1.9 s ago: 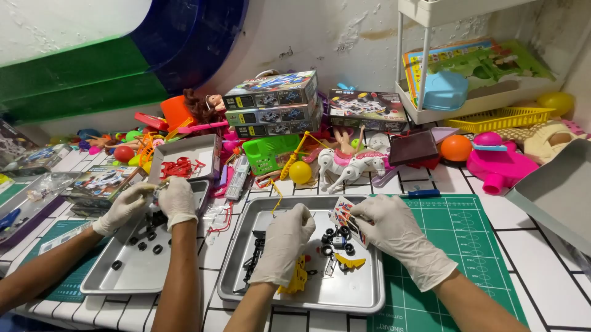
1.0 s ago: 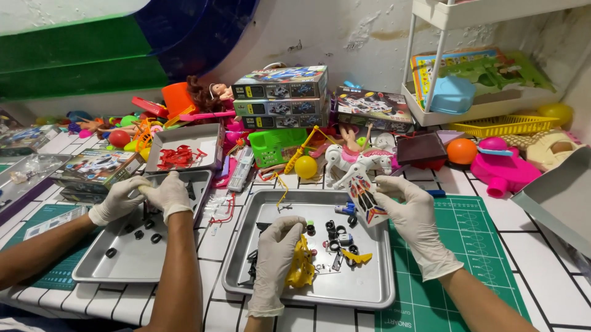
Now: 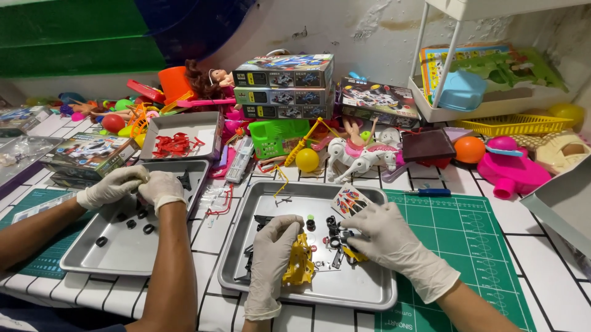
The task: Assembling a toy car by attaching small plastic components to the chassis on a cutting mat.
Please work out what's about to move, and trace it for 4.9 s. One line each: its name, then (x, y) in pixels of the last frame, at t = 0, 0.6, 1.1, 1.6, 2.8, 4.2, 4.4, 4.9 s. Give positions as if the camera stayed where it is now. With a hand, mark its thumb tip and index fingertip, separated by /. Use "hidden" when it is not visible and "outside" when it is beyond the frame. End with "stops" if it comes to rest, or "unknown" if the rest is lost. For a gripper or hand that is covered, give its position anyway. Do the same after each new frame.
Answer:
small blue and silver motor: hidden hidden hidden hidden (423, 234) (418, 256) stops
black toy wheel hub: hidden hidden hidden hidden hidden (417, 235) (435, 224) (438, 219)
left hand: (298, 225)/(302, 220) (299, 225)/(302, 220) (301, 227)/(301, 222) (304, 228)/(301, 216) (298, 228)/(299, 216) (360, 229)/(370, 224) (416, 221)/(430, 217) (409, 221)/(415, 214)
right hand: (346, 242)/(340, 224) (345, 247)/(336, 225) (352, 242)/(336, 225) (353, 235)/(338, 217) (415, 246)/(406, 239) (416, 245)/(410, 229) (438, 233)/(430, 215) (438, 227)/(433, 211)

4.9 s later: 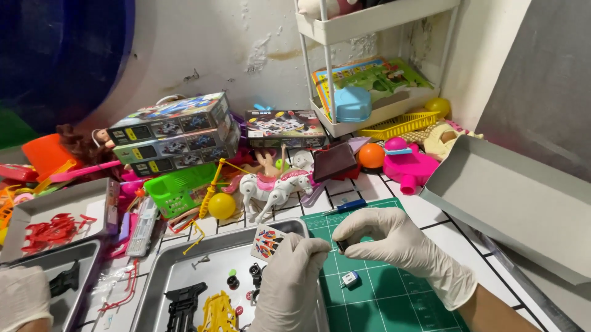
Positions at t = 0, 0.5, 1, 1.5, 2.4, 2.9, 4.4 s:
black toy wheel hub: (343, 245) (337, 247) (336, 246) (335, 247) (333, 249) (333, 250) (330, 255)
left hand: (322, 253)/(326, 243) (307, 261)/(324, 250) (315, 252)/(323, 248) (307, 260)/(323, 248) (308, 264)/(320, 253) stops
right hand: (344, 254)/(337, 238) (339, 254)/(334, 237) (338, 252)/(332, 237) (336, 252)/(330, 238) (335, 256)/(330, 242) (333, 257)/(329, 243) (328, 260)/(326, 248)

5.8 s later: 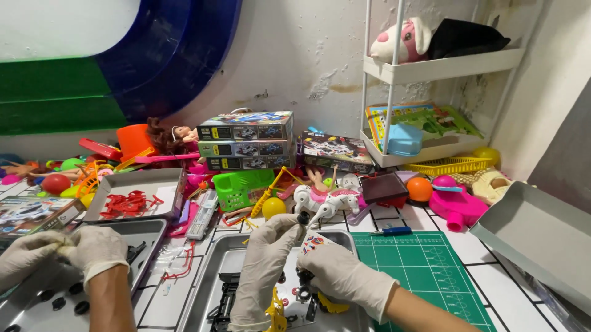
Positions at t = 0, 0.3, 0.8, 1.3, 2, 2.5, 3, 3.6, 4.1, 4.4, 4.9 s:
black toy wheel hub: (303, 219) (322, 226) (389, 263) (391, 267) (386, 274) (384, 274) (379, 271) (382, 279) (395, 258) stops
black rubber tire: hidden (324, 264) (400, 263) (405, 262) (389, 274) (386, 275) (381, 271) (384, 280) (396, 259) stops
left hand: (302, 227)/(304, 221) (313, 237)/(318, 227) (376, 262)/(383, 259) (373, 272)/(374, 269) (357, 280)/(366, 285) (372, 275)/(366, 280) (369, 281)/(361, 282) (373, 289)/(371, 281) (374, 274)/(368, 266) (364, 269)/(367, 262) (362, 275)/(364, 270)
right hand: (318, 280)/(312, 273) (333, 266)/(310, 258) (400, 270)/(395, 251) (404, 271)/(402, 250) (399, 275)/(396, 262) (390, 278)/(388, 266) (386, 274)/(384, 258) (398, 277)/(390, 260) (396, 266)/(391, 248) stops

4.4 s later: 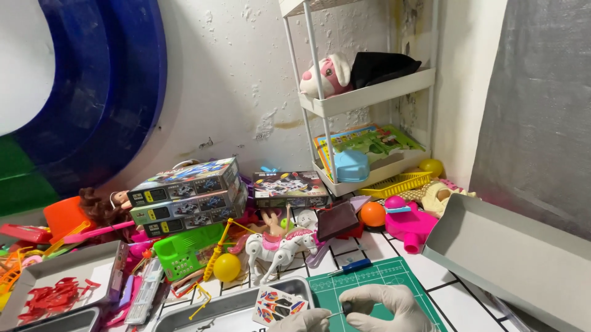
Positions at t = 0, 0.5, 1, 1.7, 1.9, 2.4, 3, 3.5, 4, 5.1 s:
black toy wheel hub: (347, 308) (346, 315) (349, 315) outside (351, 326) (361, 315) (360, 320) (360, 321) (360, 314) (392, 287)
black rubber tire: (348, 308) (347, 315) (351, 315) outside (351, 326) (362, 315) (360, 320) (360, 321) (360, 314) (392, 287)
left hand: (326, 323)/(329, 313) (325, 331)/(327, 324) (327, 318)/(331, 314) (333, 320)/(338, 308) (324, 315)/(329, 314) (267, 314)/(271, 292) outside outside outside outside
right hand: (349, 317)/(341, 298) (347, 324)/(339, 304) (352, 319)/(341, 305) outside (357, 329)/(335, 319) (365, 315)/(350, 310) (359, 319)/(347, 316) (360, 315)/(348, 318) (359, 316)/(350, 305) (389, 295)/(383, 281)

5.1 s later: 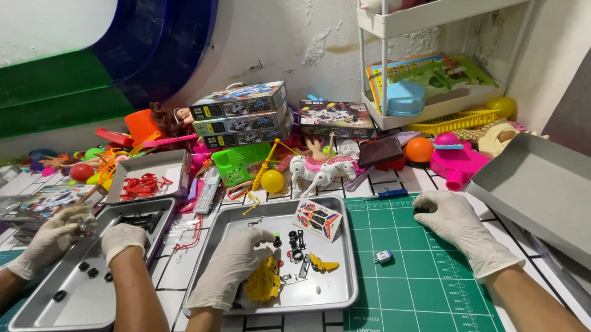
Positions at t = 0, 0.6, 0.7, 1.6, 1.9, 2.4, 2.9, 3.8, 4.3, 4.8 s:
yellow toy car body shell: (263, 279) (262, 279) (260, 278) (262, 236) (254, 252) (254, 253) (235, 255) (283, 248) (279, 257) (243, 244)
yellow toy car spoiler: (323, 264) (323, 264) (323, 264) (323, 264) (323, 264) (323, 264) (321, 252) (326, 250) stops
left hand: (268, 252)/(276, 241) (259, 256)/(267, 241) (254, 252)/(266, 243) (239, 225)/(247, 215) (240, 233)/(247, 224) (238, 236)/(241, 231) (217, 241)/(219, 233) (275, 224)/(276, 221) (268, 220)/(274, 215) (242, 217)/(257, 208)
right hand: (416, 218)/(412, 206) (406, 212)/(411, 177) (404, 210)/(409, 177) (399, 199)/(396, 181) (393, 203)/(389, 185) (344, 267)/(328, 244) (324, 257)/(316, 250) (388, 209)/(382, 200) (393, 211)/(386, 201) (395, 206)/(388, 196)

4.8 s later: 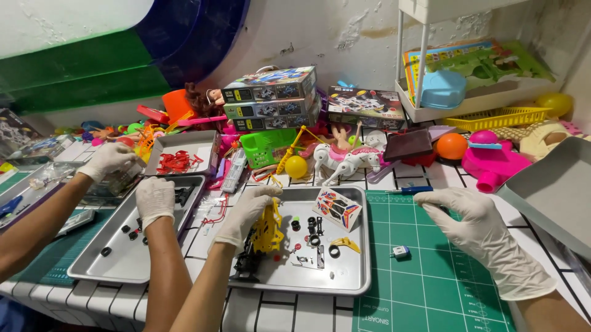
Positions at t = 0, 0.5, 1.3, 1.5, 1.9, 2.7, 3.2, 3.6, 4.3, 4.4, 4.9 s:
yellow toy car body shell: (268, 228) (298, 232) (290, 230) (292, 230) (288, 223) stops
black toy car chassis: (247, 261) (247, 261) (247, 261) (247, 261) (247, 261) (251, 247) (324, 228) (392, 196) (392, 203) stops
left hand: (268, 203)/(282, 195) (312, 213)/(324, 206) (296, 206)/(300, 197) (299, 207)/(302, 198) (266, 213)/(261, 205) (256, 238)/(247, 207) (329, 218)/(325, 189) (388, 196)/(388, 168) (306, 216)/(312, 212) (304, 244)/(308, 236) (333, 275)/(338, 272)
right hand: (424, 208)/(417, 197) (425, 211)/(418, 201) (426, 211)/(419, 201) (426, 211)/(420, 201) (426, 214)/(418, 202) (425, 211)/(418, 201) (425, 212)/(418, 202) (426, 210)/(419, 200) (404, 258)/(397, 242) (405, 265)/(396, 249) (402, 266)/(395, 250)

